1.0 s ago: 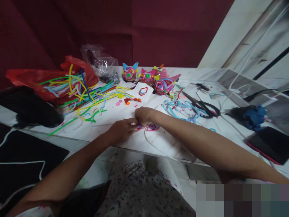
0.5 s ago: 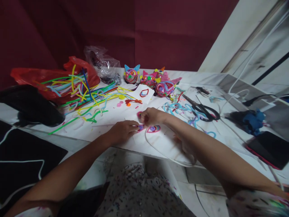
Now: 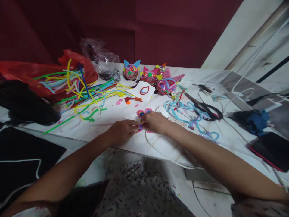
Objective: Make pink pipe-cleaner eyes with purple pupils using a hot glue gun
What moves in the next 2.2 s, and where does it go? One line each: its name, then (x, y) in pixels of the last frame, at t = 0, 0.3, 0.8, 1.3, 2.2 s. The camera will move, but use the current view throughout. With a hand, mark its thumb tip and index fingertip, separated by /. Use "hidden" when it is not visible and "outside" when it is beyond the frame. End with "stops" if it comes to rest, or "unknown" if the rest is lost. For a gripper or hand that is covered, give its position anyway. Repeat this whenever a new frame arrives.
right hand: (145, 125)/(141, 127) (142, 128)/(142, 132) (145, 127)/(141, 128) (143, 130)/(144, 133) (156, 129)/(151, 130)

